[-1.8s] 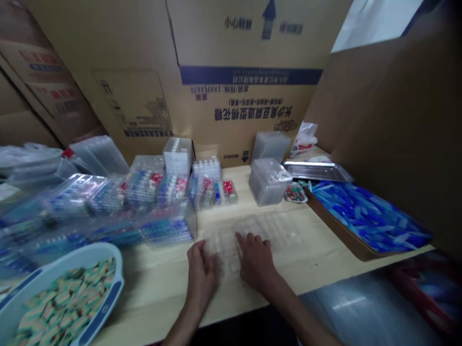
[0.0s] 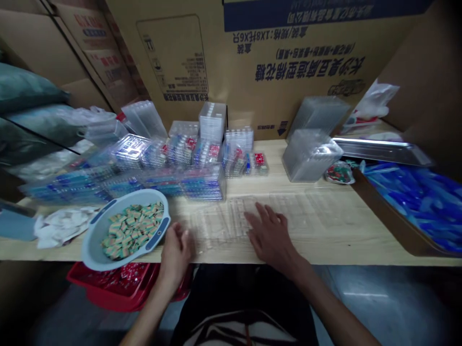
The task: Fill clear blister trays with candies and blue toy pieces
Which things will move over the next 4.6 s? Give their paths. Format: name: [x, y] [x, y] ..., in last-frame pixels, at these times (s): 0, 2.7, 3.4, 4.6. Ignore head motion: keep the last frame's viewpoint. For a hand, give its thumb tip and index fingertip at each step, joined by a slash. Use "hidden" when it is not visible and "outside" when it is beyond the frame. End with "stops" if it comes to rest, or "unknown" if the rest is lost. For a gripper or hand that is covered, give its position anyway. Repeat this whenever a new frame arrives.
clear blister tray: [244, 217] [262, 220] stops
clear blister tray: [206, 229] [220, 219] stops
blue toy piece: hidden hidden [219, 200] [217, 221]
blue toy piece: hidden outside [266, 203] [291, 205]
left hand: [190, 230]/[185, 226] [251, 225]/[253, 216] [219, 181]/[223, 192] [204, 205]/[207, 211]
right hand: [254, 231]/[249, 214] [436, 171]/[444, 182] [267, 215]/[263, 214] [282, 214]/[277, 208]

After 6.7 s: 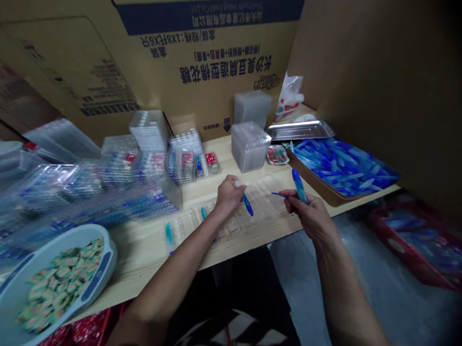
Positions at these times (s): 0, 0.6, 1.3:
blue toy piece: [246, 203] [249, 218] [241, 219]
blue toy piece: [300, 186] [266, 189] [264, 190]
left hand: [244, 188]/[240, 182] [253, 214]/[250, 205] [244, 224]/[242, 208]
right hand: [286, 198]/[281, 195] [275, 196]/[275, 192] [322, 168]/[326, 160]

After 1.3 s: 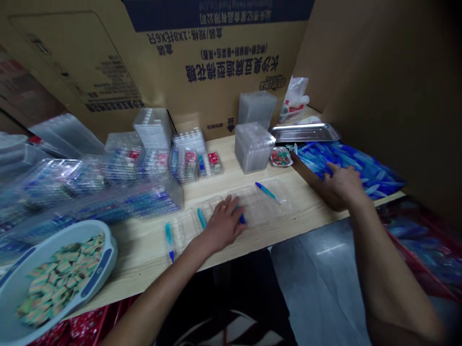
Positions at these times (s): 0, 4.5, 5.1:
bunch of red and white packets: hidden outside [145, 236]
left hand: [244, 225]/[243, 208] outside [143, 247]/[145, 231]
right hand: [326, 171]/[330, 162] [180, 259]/[160, 258] [168, 222]/[176, 226]

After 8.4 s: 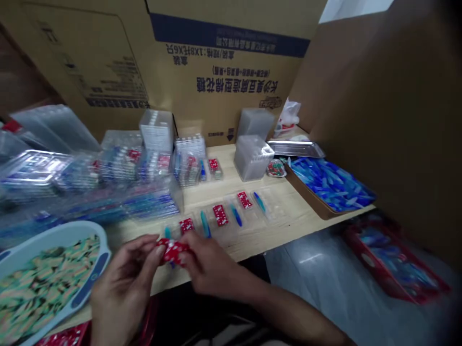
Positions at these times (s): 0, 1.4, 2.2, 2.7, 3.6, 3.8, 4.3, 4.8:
handful of green and tan candies: hidden hidden [36, 273] [38, 275] [29, 278] [38, 273] [18, 276] [20, 277]
left hand: [156, 254]/[150, 234] [72, 270]/[86, 261] [25, 275]/[26, 268] [36, 275]/[36, 265] [32, 276]/[34, 268] [30, 276]/[36, 267] [4, 286]/outside [4, 289]/[6, 272]

